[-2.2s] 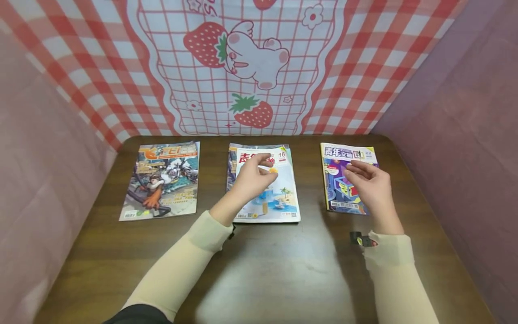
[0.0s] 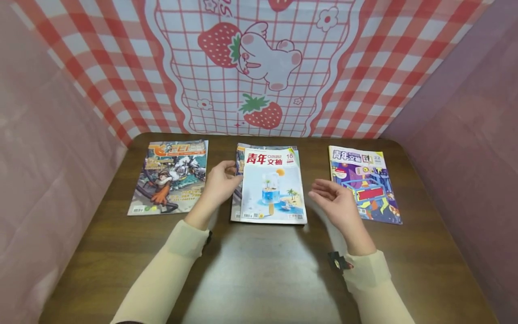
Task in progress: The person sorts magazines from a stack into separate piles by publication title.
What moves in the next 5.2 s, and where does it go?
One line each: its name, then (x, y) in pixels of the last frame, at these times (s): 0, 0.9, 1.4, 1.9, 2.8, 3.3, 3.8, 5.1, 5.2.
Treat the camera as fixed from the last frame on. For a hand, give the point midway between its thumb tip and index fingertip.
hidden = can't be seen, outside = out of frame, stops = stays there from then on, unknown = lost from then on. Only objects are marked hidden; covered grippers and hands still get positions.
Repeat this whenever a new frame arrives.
white magazine with red title and popsicle cover: (273, 184) (273, 184) (273, 184) (273, 184) (274, 184) (274, 184) (275, 183) (263, 184) (261, 186)
left hand: (244, 169) (249, 154) (249, 151) (249, 154) (252, 148) (256, 152) (259, 156) (244, 154) (242, 155)
right hand: (316, 186) (315, 195) (315, 200) (312, 204) (307, 209) (307, 207) (308, 207) (299, 216) (296, 218)

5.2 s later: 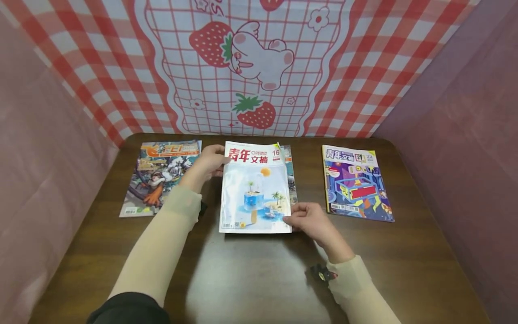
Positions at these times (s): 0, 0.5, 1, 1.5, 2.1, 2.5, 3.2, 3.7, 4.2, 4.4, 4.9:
white magazine with red title and popsicle cover: (255, 185) (241, 194) (228, 206) (213, 226) (198, 251) (190, 263) (185, 267) stops
left hand: (236, 155) (220, 160) (206, 171) (191, 188) (177, 210) (167, 226) (164, 234) (162, 235) (165, 224) (169, 214) (191, 191)
right hand: (290, 217) (279, 226) (268, 238) (256, 258) (242, 281) (235, 293) (230, 299) (232, 299) (236, 282) (238, 270) (255, 230)

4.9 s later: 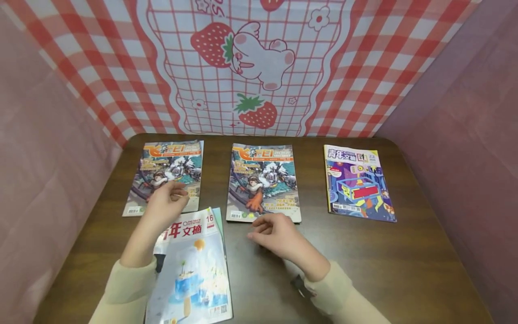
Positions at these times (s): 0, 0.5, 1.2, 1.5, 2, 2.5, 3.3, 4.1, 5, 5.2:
left hand: (192, 191) (214, 179) (222, 173) (226, 174) (231, 173) (233, 174) (238, 183) (240, 178) (242, 174) (241, 172)
right hand: (256, 230) (280, 197) (301, 181) (302, 181) (303, 180) (302, 180) (298, 184) stops

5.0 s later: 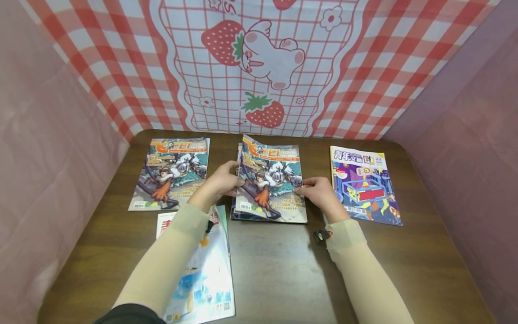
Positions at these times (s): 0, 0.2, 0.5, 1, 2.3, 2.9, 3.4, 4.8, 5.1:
comic-cover magazine with orange title: (270, 179) (270, 177) (272, 176) (267, 168) (233, 168) (220, 165) (206, 165) (175, 169) (175, 170)
left hand: (248, 173) (247, 171) (248, 169) (241, 165) (206, 166) (193, 165) (181, 165) (155, 170) (154, 170)
right hand: (304, 186) (303, 186) (305, 184) (302, 180) (271, 173) (256, 170) (243, 168) (210, 169) (208, 170)

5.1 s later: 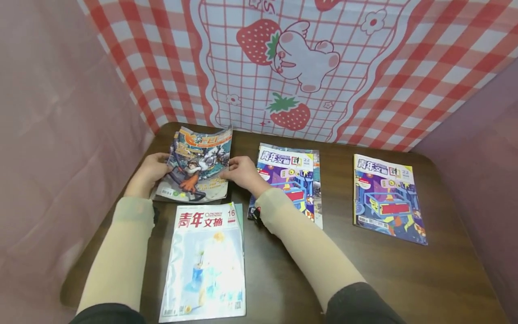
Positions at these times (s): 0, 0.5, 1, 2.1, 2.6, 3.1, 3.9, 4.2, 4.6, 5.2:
left hand: (177, 163) (175, 165) (175, 169) (199, 157) (219, 159) (236, 164) (252, 176) (253, 176) (255, 175) (258, 174)
right hand: (229, 167) (229, 169) (231, 173) (245, 163) (267, 158) (291, 166) (321, 181) stops

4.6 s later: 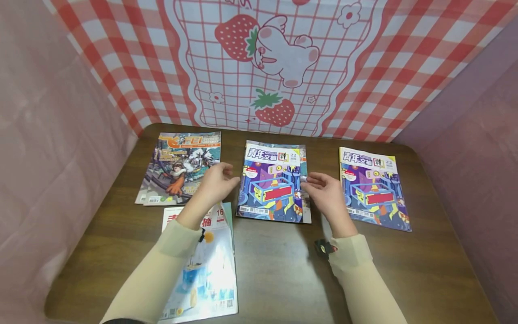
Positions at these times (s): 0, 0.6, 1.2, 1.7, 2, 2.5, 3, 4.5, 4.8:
purple illustrated magazine: (272, 182) (272, 182) (271, 182) (272, 182) (272, 182) (268, 182) (269, 182) (280, 173) (285, 173)
left hand: (241, 173) (245, 172) (247, 173) (249, 178) (251, 181) (247, 179) (250, 177) (257, 170) (262, 170)

